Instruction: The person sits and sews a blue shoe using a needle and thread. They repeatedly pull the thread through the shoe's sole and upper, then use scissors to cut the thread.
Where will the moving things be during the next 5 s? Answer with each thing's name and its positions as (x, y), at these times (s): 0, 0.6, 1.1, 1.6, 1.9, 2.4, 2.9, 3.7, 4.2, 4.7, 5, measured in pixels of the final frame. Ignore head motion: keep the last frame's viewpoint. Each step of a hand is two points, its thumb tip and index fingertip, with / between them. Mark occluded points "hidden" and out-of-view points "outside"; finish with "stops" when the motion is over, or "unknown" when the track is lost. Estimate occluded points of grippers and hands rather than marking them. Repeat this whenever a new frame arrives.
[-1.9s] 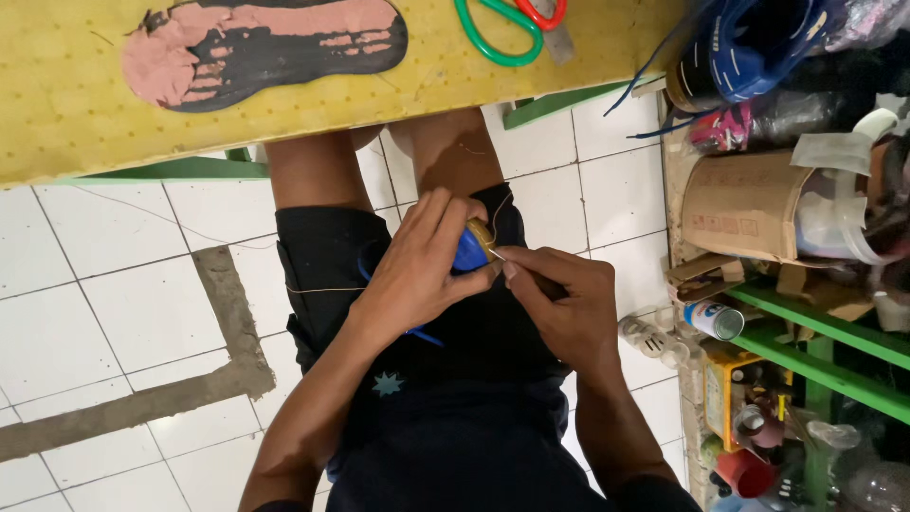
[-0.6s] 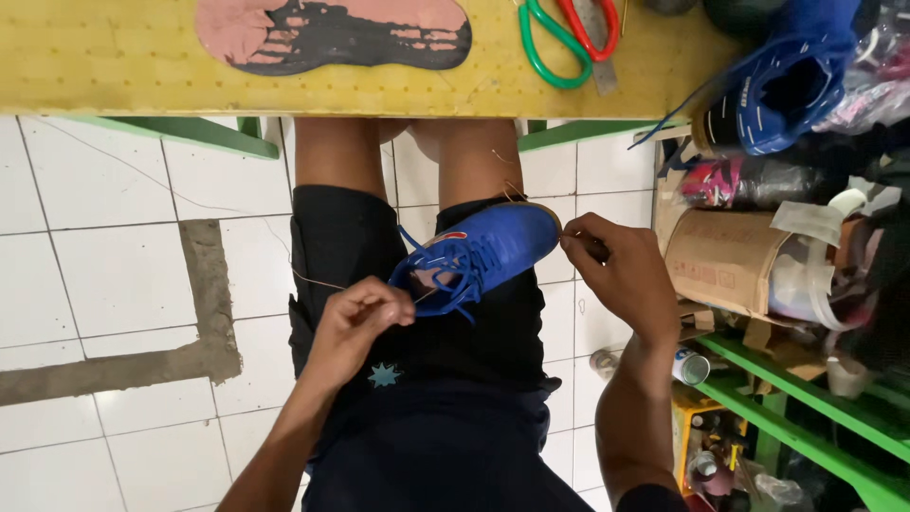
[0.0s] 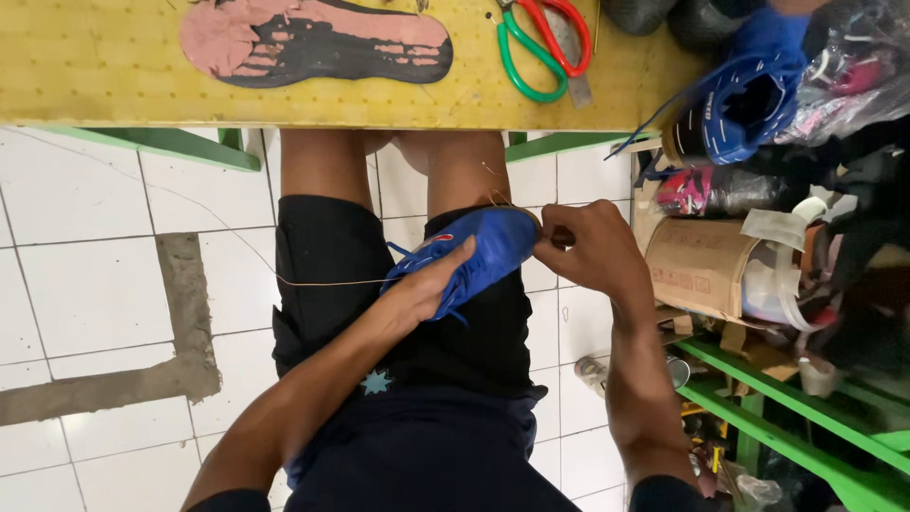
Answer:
long tan thread: (299, 283) (309, 280) (329, 261) (334, 258) (326, 261) (323, 262) (314, 265) (325, 301) (321, 314) (333, 287) (346, 275)
left hand: (478, 237)/(490, 251) (494, 246)/(492, 248) (421, 297)/(433, 292) (410, 289)/(423, 280) (407, 285)/(420, 277) (410, 289)/(419, 282) (410, 298)/(425, 291) (194, 335)/(192, 341) (195, 338)/(186, 345) (472, 311)/(460, 229) (521, 270)/(527, 204)
right hand: (542, 240)/(552, 246) (553, 240)/(553, 249) (631, 235)/(626, 230) (610, 259)/(595, 264) (540, 316)/(536, 279) (533, 246)/(528, 215) (587, 296)/(585, 277) (520, 225)/(552, 261) (514, 227)/(541, 260) (490, 265)/(530, 290) (608, 255)/(608, 213)

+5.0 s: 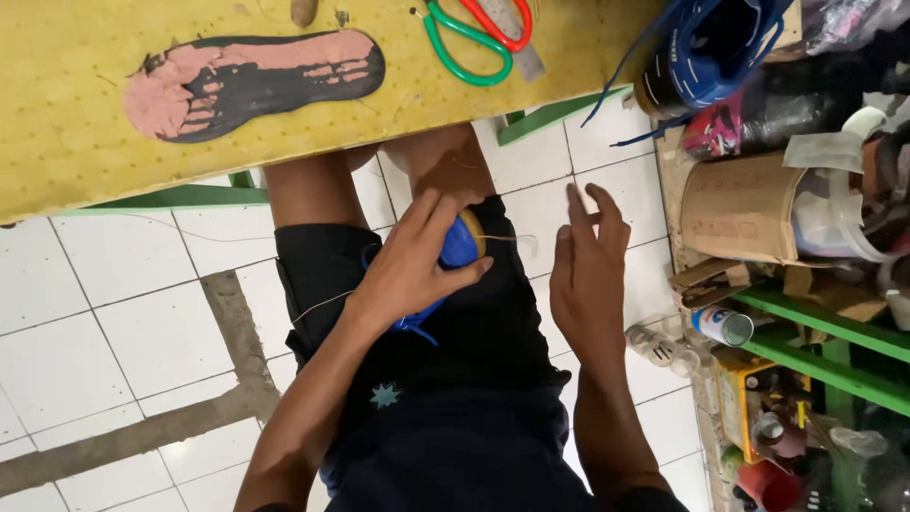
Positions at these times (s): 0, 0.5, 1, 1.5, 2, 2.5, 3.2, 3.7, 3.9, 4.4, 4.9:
sewing awl needle: hidden (488, 254) (506, 253) (530, 226) (525, 229) (522, 222) hidden hidden hidden hidden hidden
long tan thread: (316, 306) (316, 306) (316, 306) (288, 314) (289, 318) (301, 306) (308, 301) (317, 282) (320, 276) (318, 276) (313, 278)
left hand: (490, 267)/(481, 199) (486, 268)/(475, 210) (503, 272)/(488, 220) (382, 278)/(385, 253) (388, 294)/(397, 300) (442, 221)/(473, 232) (461, 238)/(464, 250) (402, 302)/(425, 286) (403, 288)/(410, 294) (396, 284)/(403, 291) (398, 297)/(407, 298)
right hand: (573, 236)/(570, 190) (495, 259)/(483, 245) (504, 256)/(503, 262) (530, 232)/(524, 226) (534, 233)/(520, 232) (517, 229)/(524, 233) (522, 229)/(543, 238) (632, 217)/(621, 215) (596, 249)/(584, 251) (595, 233)/(611, 193) (564, 263)/(566, 265)

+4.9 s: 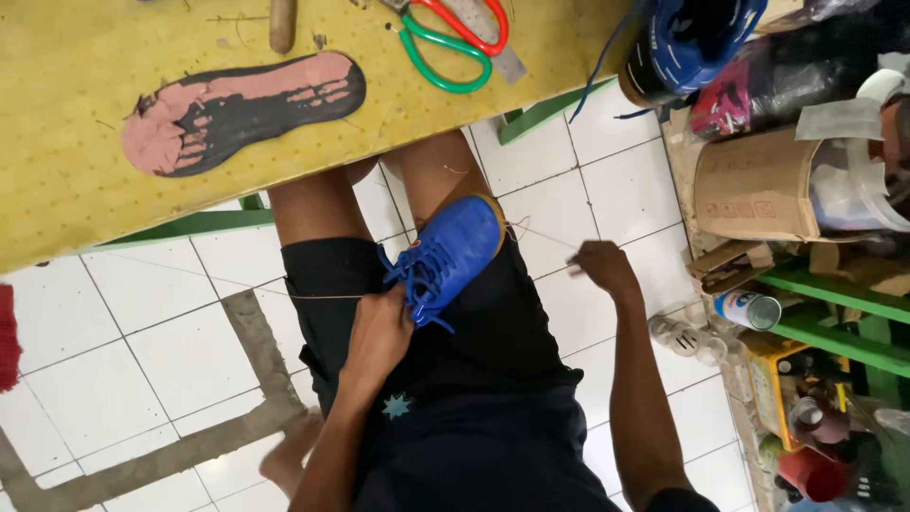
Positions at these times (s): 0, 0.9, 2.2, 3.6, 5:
blue shoe: (446, 256) (445, 256) (468, 253) (443, 260) (442, 254)
long tan thread: (316, 296) (341, 323) (334, 308) (369, 319) (303, 314)
left hand: (401, 307)/(410, 308) (230, 389)/(236, 367) (511, 263)/(504, 183) (360, 335)/(365, 328) (442, 227)/(453, 265)
right hand: (568, 259)/(570, 261) (486, 217)/(534, 250) (525, 247)/(514, 232) (517, 231)/(519, 227) (519, 225)/(543, 234)

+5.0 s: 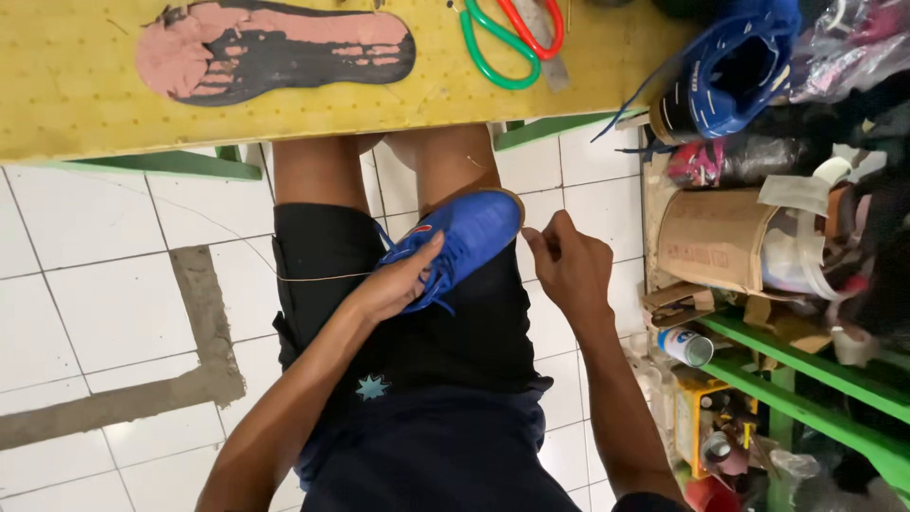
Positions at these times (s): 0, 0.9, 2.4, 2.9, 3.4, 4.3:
blue shoe: (454, 245) (440, 236) (450, 239) (442, 250) (471, 238) (467, 237)
long tan thread: (307, 279) (312, 252) (344, 281) (332, 306) (334, 290) (334, 290)
left hand: (461, 217)/(460, 257) (387, 266)/(394, 281) (210, 336)/(192, 335) (209, 339)/(208, 345) (479, 261)/(463, 188) (512, 246)/(514, 175)
right hand: (528, 231)/(549, 244) (552, 266)/(540, 275) (494, 213)/(532, 252) (489, 219)/(515, 257) (573, 238)/(572, 206) (517, 239)/(508, 228)

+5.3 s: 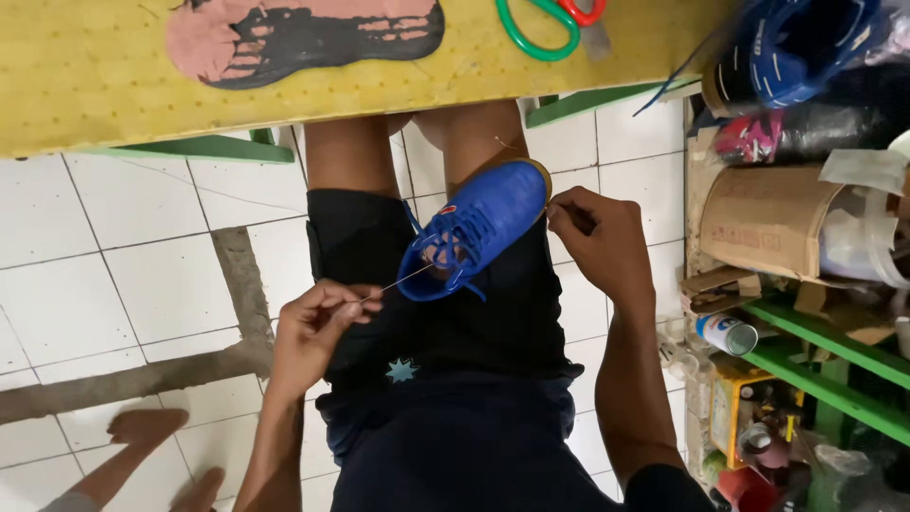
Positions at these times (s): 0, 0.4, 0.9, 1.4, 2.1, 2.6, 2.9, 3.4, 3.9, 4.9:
blue shoe: (476, 228) (479, 225) (481, 219) (475, 220) (480, 217) (462, 226) (475, 239) (473, 238) (481, 242) (464, 260)
long tan thread: (384, 289) (329, 275) (334, 263) (341, 265) (347, 242) (347, 238) (350, 245) (347, 248) (399, 282) (359, 309)
left hand: (360, 304)/(365, 306) (402, 214)/(455, 244) (484, 193)/(499, 195) (498, 196)/(492, 199) (420, 284)/(446, 266) (434, 260)/(434, 255) (431, 275)/(435, 282) (430, 291)/(432, 297) (351, 299)/(372, 311) (265, 328)/(262, 333)
right hand: (557, 210)/(547, 215) (553, 210)/(546, 221) (542, 202)/(549, 212) (542, 205)/(544, 214) (634, 213)/(621, 210) (573, 233)/(559, 243) (629, 219)/(652, 176) (593, 256)/(594, 253) (521, 200)/(542, 177) (506, 212)/(538, 243)

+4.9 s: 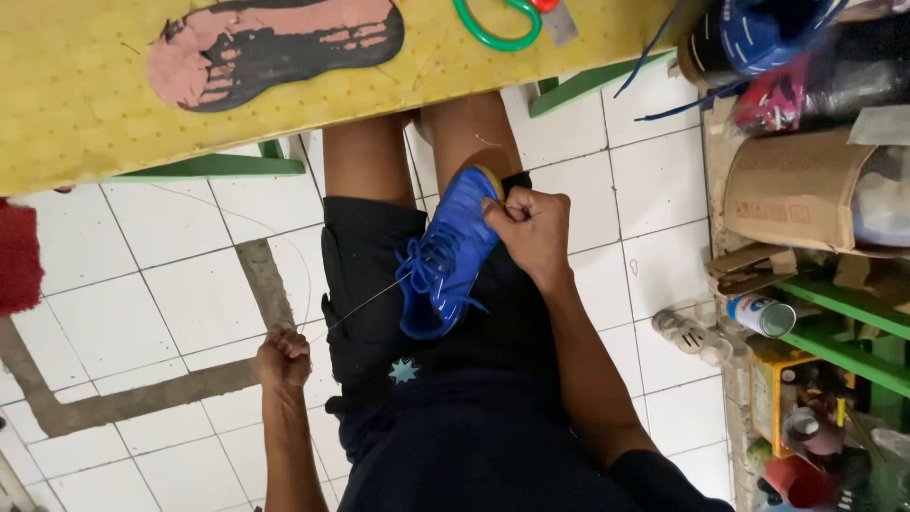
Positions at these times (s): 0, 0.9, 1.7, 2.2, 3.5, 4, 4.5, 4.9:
blue shoe: (448, 252) (460, 235) (456, 233) (456, 240) (468, 236) (464, 230) stops
sewing awl needle: hidden (516, 217) (513, 217) (520, 211) (524, 214) (524, 203) (534, 197) hidden
long tan thread: (358, 307) (336, 264) (336, 264) (336, 264) (333, 281) (333, 278) (333, 274) (333, 254)
left hand: (280, 332)/(277, 337) (503, 242)/(504, 147) (498, 243)/(497, 152) (503, 243)/(502, 155) (427, 205)/(481, 220) (478, 203)/(484, 227) (436, 230)/(454, 250) (435, 276)/(441, 277)
right hand: (486, 200)/(521, 228) (520, 227)/(511, 209) (526, 215)/(507, 206) (514, 204)/(511, 210) (521, 208)/(526, 214) (518, 203)/(525, 208) (538, 196)/(561, 218) (604, 211)/(593, 216)

